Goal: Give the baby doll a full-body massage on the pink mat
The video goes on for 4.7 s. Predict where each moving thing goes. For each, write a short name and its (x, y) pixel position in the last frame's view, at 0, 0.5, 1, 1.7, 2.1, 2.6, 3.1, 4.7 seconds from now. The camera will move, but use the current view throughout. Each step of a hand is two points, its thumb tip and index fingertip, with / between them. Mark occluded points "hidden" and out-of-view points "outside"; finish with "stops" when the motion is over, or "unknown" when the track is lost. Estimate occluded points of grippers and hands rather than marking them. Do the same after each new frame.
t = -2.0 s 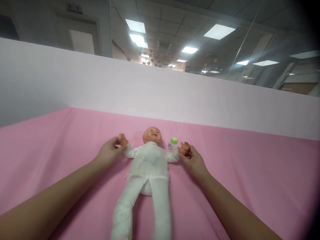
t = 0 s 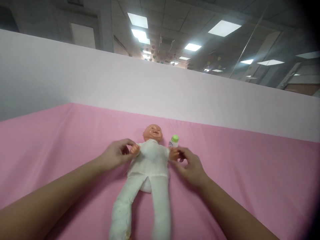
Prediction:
left hand: (135, 155)/(136, 149) (125, 140)/(122, 142) (136, 164)/(142, 158) (123, 141)/(121, 138) (137, 157)/(138, 152) (120, 139)/(118, 137) (129, 149)/(131, 137) (138, 174)/(145, 160)
right hand: (174, 160)/(173, 150) (184, 148)/(188, 142) (169, 172)/(160, 167) (185, 149)/(184, 147) (170, 166)/(165, 158) (184, 151)/(188, 143) (175, 159)/(173, 148) (171, 154)/(170, 144)

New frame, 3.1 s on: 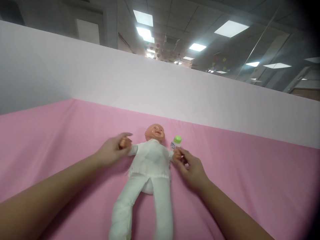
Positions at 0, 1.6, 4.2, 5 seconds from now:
left hand: (130, 148)/(132, 136) (139, 175)/(147, 160) unknown
right hand: (177, 161)/(175, 149) (173, 155)/(173, 145) (167, 157)/(166, 146) (171, 156)/(165, 146)

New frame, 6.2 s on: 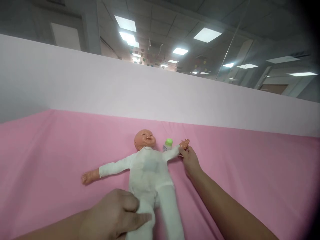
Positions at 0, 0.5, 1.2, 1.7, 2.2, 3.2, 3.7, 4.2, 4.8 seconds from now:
baby doll in white outfit: (149, 176) (149, 172) (149, 175) (149, 174) (142, 172) (142, 172) (140, 171) (142, 169) (140, 168)
left hand: (142, 238)/(160, 220) (131, 174)/(134, 177) (138, 230)/(152, 223) (140, 177)/(133, 184) (133, 170)/(131, 166) (129, 172)/(128, 148) (130, 171)/(125, 146) (124, 168)/(120, 143) (128, 155)/(130, 144)
right hand: (180, 147)/(182, 142) (163, 161)/(159, 149) (182, 153)/(182, 150) (181, 153)/(179, 154) (162, 181)/(151, 169) (165, 171)/(160, 160) (159, 192)/(155, 179) (146, 235)/(145, 231) (160, 192)/(157, 175)

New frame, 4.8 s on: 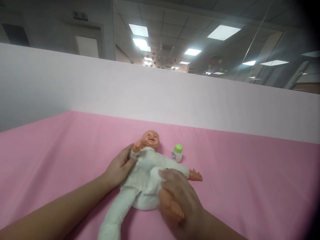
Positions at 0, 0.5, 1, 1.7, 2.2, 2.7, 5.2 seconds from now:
baby doll in white outfit: (145, 175) (146, 176) (146, 176) (149, 177) (145, 177) (147, 179) (151, 178)
left hand: (134, 159)/(137, 147) (131, 150)/(131, 144) (135, 156)/(139, 146) (137, 159)/(144, 150) (134, 152)/(134, 145) (135, 155)/(138, 145) (138, 162)/(145, 153)
right hand: (166, 206)/(163, 187) outside (164, 195)/(160, 180) outside/(149, 226) (161, 201)/(159, 186) outside unknown

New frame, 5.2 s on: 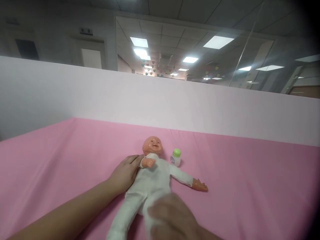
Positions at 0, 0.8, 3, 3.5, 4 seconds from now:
baby doll in white outfit: (150, 183) (150, 184) (137, 196) (149, 192) (162, 194)
left hand: (138, 167)/(145, 157) (115, 150)/(111, 145) unknown

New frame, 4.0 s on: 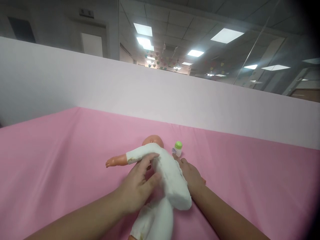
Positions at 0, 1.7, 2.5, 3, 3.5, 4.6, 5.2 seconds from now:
baby doll in white outfit: (164, 179) (158, 169) (156, 168) (156, 168) (155, 170) (154, 170) (156, 172)
right hand: (179, 174)/(174, 154) (152, 192)/(159, 162) (161, 191)/(160, 164) (164, 185)/(161, 182) (167, 185)/(162, 182) (166, 187)/(161, 183) (165, 192)/(161, 187)

